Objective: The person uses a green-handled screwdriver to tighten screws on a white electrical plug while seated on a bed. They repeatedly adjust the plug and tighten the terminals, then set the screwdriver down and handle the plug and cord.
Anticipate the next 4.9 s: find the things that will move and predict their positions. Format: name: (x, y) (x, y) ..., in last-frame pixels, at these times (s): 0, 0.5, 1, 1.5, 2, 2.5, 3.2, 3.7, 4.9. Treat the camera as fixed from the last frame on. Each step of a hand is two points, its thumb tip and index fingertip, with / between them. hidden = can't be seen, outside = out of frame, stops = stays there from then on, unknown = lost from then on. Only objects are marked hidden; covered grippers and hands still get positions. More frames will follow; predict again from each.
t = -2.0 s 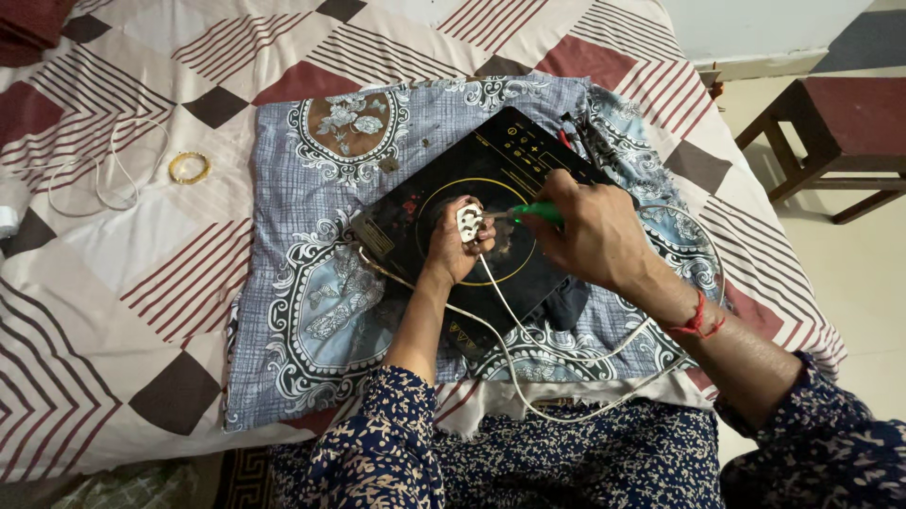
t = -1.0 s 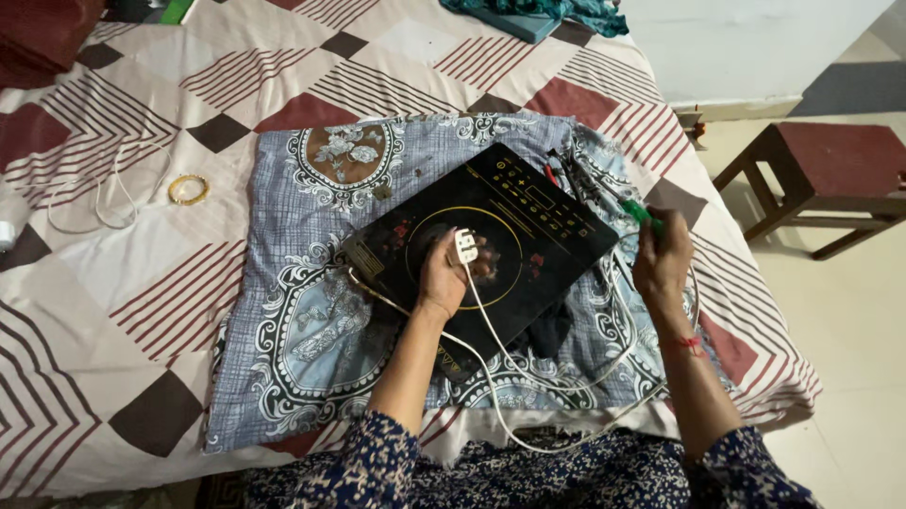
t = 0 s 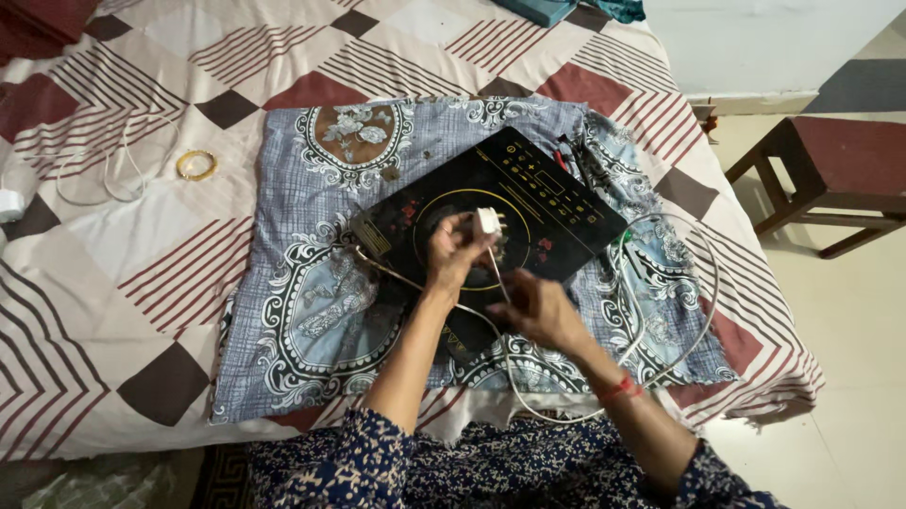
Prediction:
white plug with cord: (487, 223) (554, 205) (561, 203) (581, 182) (579, 189) (568, 151) (582, 187) (582, 187) (540, 276)
black induction cooktop: (486, 238) (486, 238) (486, 238) (486, 238) (487, 238) (476, 181) (469, 242) stops
left hand: (493, 234)/(475, 213) (499, 367)/(499, 317) (491, 286)/(475, 280) (491, 320)/(426, 286) (459, 297)/(413, 303) (407, 183)/(399, 178) (381, 302)/(379, 274) (510, 297)/(568, 265) (489, 146)/(482, 136)
right hand: (505, 301)/(510, 284) (562, 254)/(565, 253) (570, 249)/(567, 254) (602, 208)/(622, 203) (594, 197)/(607, 217) (587, 179)/(603, 189) (579, 270)/(599, 281) (623, 291)/(611, 267) (572, 269)/(568, 270)

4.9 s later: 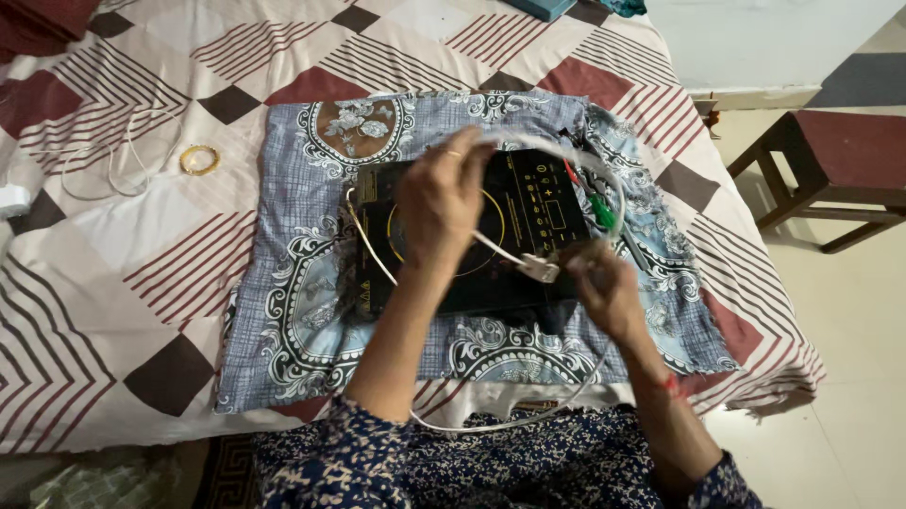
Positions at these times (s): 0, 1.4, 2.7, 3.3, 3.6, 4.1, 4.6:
white plug with cord: (539, 269) (478, 249) (479, 209) (466, 167) (367, 58) (526, 260) (516, 251)
left hand: (486, 139)/(479, 129) (475, 258)/(475, 229) (500, 214)/(515, 211) (427, 165)/(472, 186) (331, 70)/(360, 106) (512, 257)/(528, 260) (508, 253)/(522, 252)
right hand: (571, 262)/(567, 263) (540, 212)/(548, 214) (508, 248)/(516, 251) (490, 306)/(495, 309) (541, 336)/(544, 351) (574, 170)/(566, 174) (547, 140)/(541, 140)

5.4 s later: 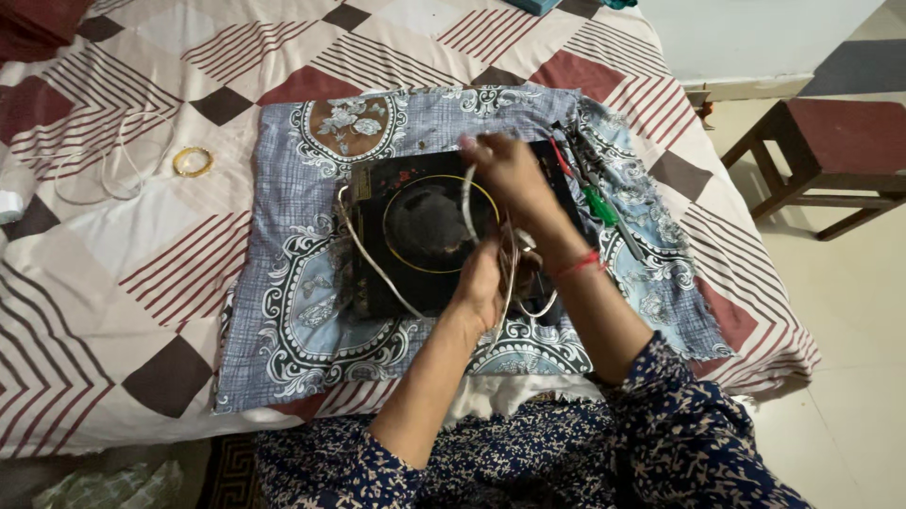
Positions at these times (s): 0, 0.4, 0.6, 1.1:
white plug with cord: (510, 240) (489, 190) (479, 191) (443, 154)
left hand: (489, 224)/(527, 235) (481, 196)/(498, 212) (480, 195)/(490, 205) (424, 163)/(452, 168)
right hand: (467, 139)/(473, 147) (537, 185)/(540, 181) (498, 257)/(511, 255) (446, 338)/(467, 291)

